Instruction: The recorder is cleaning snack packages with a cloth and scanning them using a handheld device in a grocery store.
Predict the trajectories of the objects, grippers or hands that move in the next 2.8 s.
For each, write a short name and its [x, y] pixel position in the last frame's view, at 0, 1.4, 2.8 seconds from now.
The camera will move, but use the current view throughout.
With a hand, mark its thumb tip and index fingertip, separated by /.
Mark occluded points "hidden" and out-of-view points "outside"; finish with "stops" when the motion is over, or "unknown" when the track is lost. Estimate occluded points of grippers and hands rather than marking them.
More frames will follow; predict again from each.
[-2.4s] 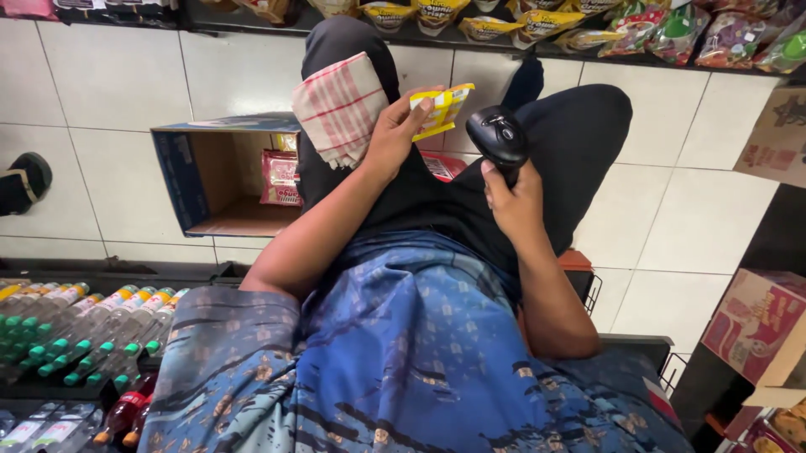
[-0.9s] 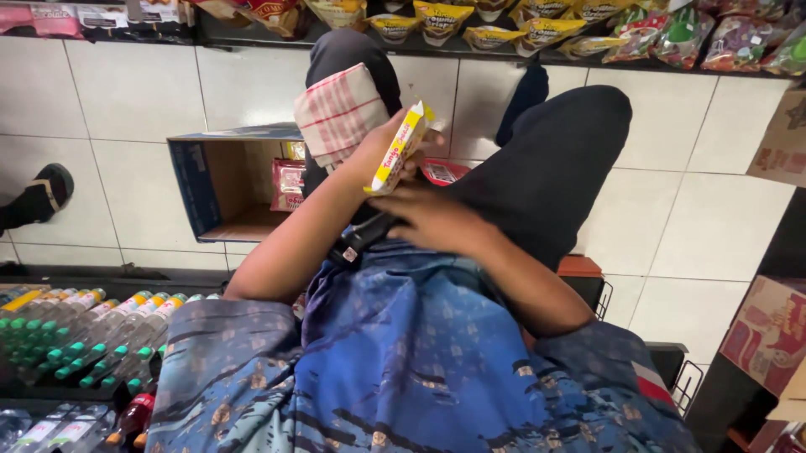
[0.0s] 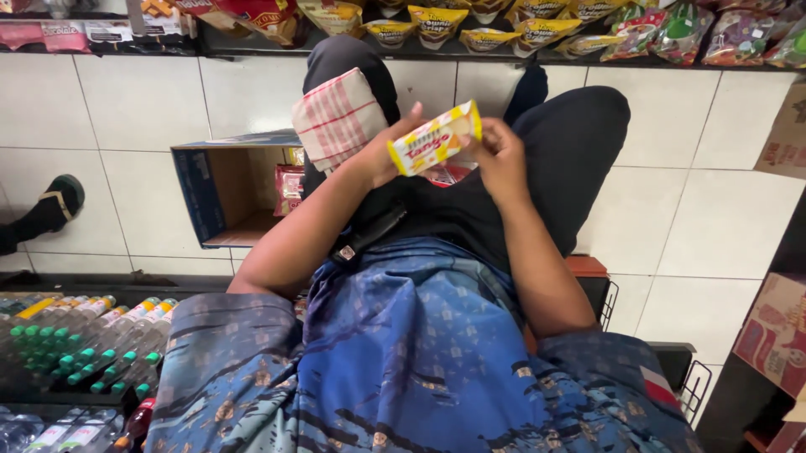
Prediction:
yellow and white Tango wafer pack: [436, 138] [460, 119] [459, 114]
left hand: [418, 108]/[452, 132] [427, 118]/[440, 117] [424, 111]/[438, 112]
right hand: [459, 141]/[463, 130] [517, 112]/[492, 107] [482, 120]/[481, 114]

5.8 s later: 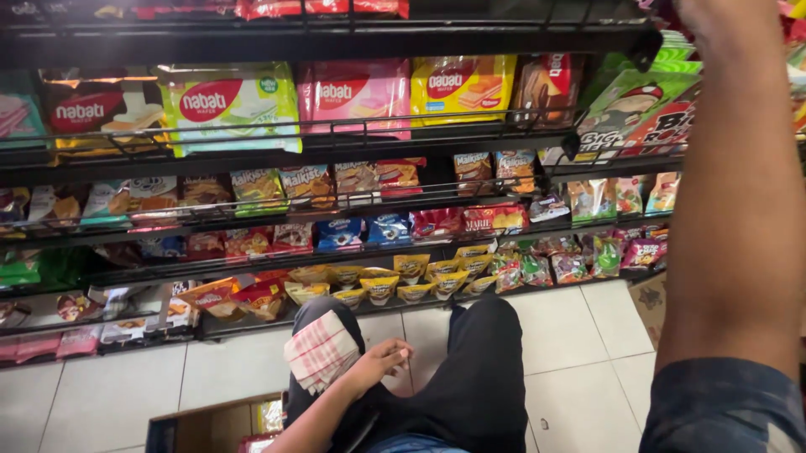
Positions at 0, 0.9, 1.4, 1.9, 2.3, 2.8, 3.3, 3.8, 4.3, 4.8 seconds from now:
red and white checked cloth: [321, 351] [321, 351] [303, 361] [296, 333] [293, 337] [291, 339] [296, 359] [313, 367] [377, 342] [406, 336]
yellow Nabati wafer pack: hidden hidden hidden hidden hidden [298, 399] [243, 442] [214, 394] [359, 332] [342, 339]
left hand: [405, 351]/[411, 352] [215, 425]/[221, 419] [284, 416]/[289, 414] [302, 397]/[302, 391] [307, 402]/[309, 406] [293, 419]/[296, 419] outside [198, 421]/[200, 397] [352, 335]/[358, 321] [340, 334]/[341, 322]
right hand: [752, 115]/[758, 105] [330, 444]/[326, 437] [289, 411]/[281, 354] [284, 377]/[275, 334] [276, 382]/[273, 339] [277, 378]/[274, 339] [287, 390]/[283, 353] [331, 349]/[314, 349] [359, 375]/[371, 338] [407, 339]/[413, 322]

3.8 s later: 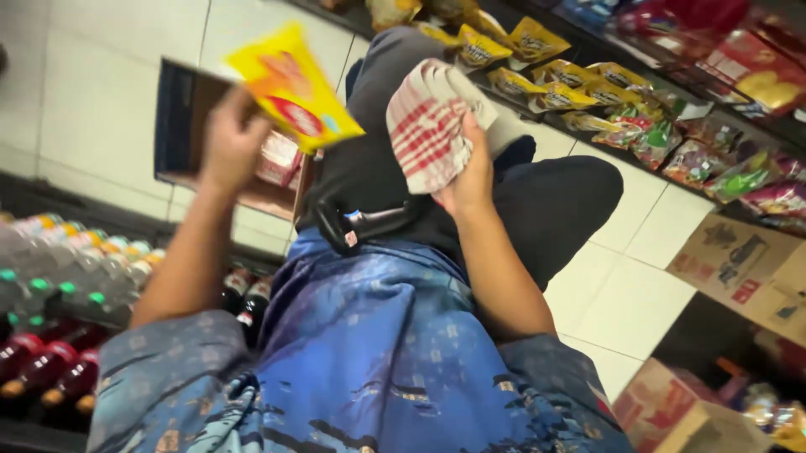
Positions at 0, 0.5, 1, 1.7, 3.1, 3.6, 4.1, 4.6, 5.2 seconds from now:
black handheld barcode scanner: [360, 224] [360, 224] [360, 224] [360, 224] [360, 224] [379, 208] [500, 178] [559, 151] [423, 217]
red and white checked cloth: [435, 126] [559, 156] [597, 167] [541, 137] [501, 104] [470, 145] stops
yellow Nabati wafer pack: [295, 88] [522, 119] [497, 115] [486, 134] outside [453, 46] [482, 89] [492, 105] [478, 82]
left hand: [269, 116]/[275, 81] [517, 120]/[524, 97] [504, 110]/[503, 86] [480, 104]/[513, 115] outside [456, 41]/[455, 0] [485, 88]/[493, 61] [498, 117]/[518, 77] [476, 70]/[492, 55]
right hand: [473, 119]/[443, 100] [504, 185]/[537, 141] [587, 174]/[604, 153] [503, 169]/[516, 118] [439, 140]/[472, 99] [402, 232]/[398, 193] [497, 219]/[500, 184] [551, 183]/[569, 151] [440, 239]/[421, 205]

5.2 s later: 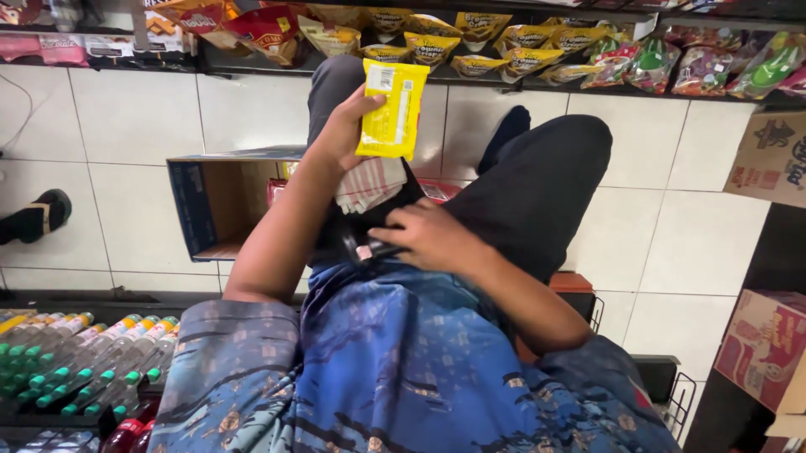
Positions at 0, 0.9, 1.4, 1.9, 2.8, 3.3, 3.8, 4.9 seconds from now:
black handheld barcode scanner: [365, 248] [349, 267] stops
yellow Nabati wafer pack: [392, 108] [415, 126] [373, 107] [404, 155] [438, 95] outside hidden hidden
left hand: [382, 100]/[398, 79] [415, 134]/[415, 104] [367, 78]/[417, 100] [403, 162]/[412, 155] [407, 112]/[411, 78] unknown
right hand: [400, 261]/[370, 235] [444, 152]/[451, 126] [432, 158]/[428, 140] [425, 167]/[426, 139] [465, 112]/[469, 93] unknown

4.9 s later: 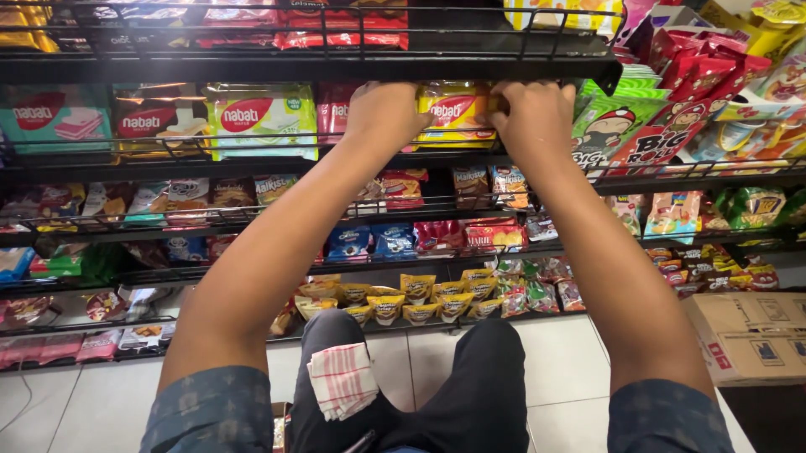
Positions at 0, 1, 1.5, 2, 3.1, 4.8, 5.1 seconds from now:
red and white checked cloth: [343, 380] [343, 380] [343, 380] [343, 380] [244, 423] [256, 409] [264, 406]
yellow Nabati wafer pack: [456, 113] [475, 121] [467, 135] hidden hidden hidden hidden
left hand: [433, 122]/[419, 97] [442, 136]/[437, 104] [437, 175]/[446, 138] [365, 343]/[381, 329] outside unknown
right hand: [487, 115]/[497, 95] [492, 139]/[502, 139] [481, 166]/[488, 152] [405, 348]/[407, 348] [249, 418]/[251, 397] [249, 410]/[258, 389] [258, 405]/[265, 383]

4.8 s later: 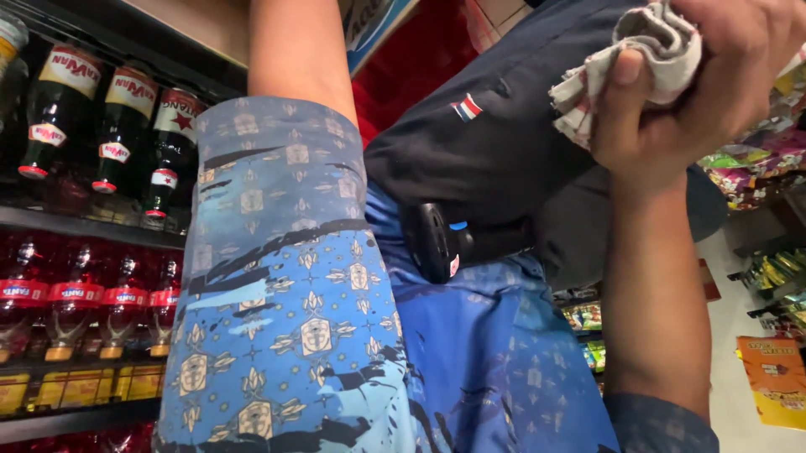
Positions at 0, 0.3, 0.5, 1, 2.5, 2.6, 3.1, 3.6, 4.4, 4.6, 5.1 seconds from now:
red and white checked cloth: [630, 69] [633, 80] [660, 77] [679, 106] [747, 214] [760, 221] [754, 228] [722, 229] [750, 213] [779, 231] [753, 260]
yellow and white Tango wafer pack: hidden hidden hidden outside [665, 163] [661, 171] [622, 159] [729, 144] [686, 160] [710, 193] [725, 140]
right hand: [622, 50]/[672, 7] [623, 46]/[685, 6] [644, 42]/outside [629, 59]/[697, 31] [669, 207]/[708, 185] [676, 218]/[731, 196] [660, 221]/[747, 188] [657, 224]/[700, 198] [678, 207]/[718, 189] [684, 223]/[766, 193] [674, 245]/[738, 227]

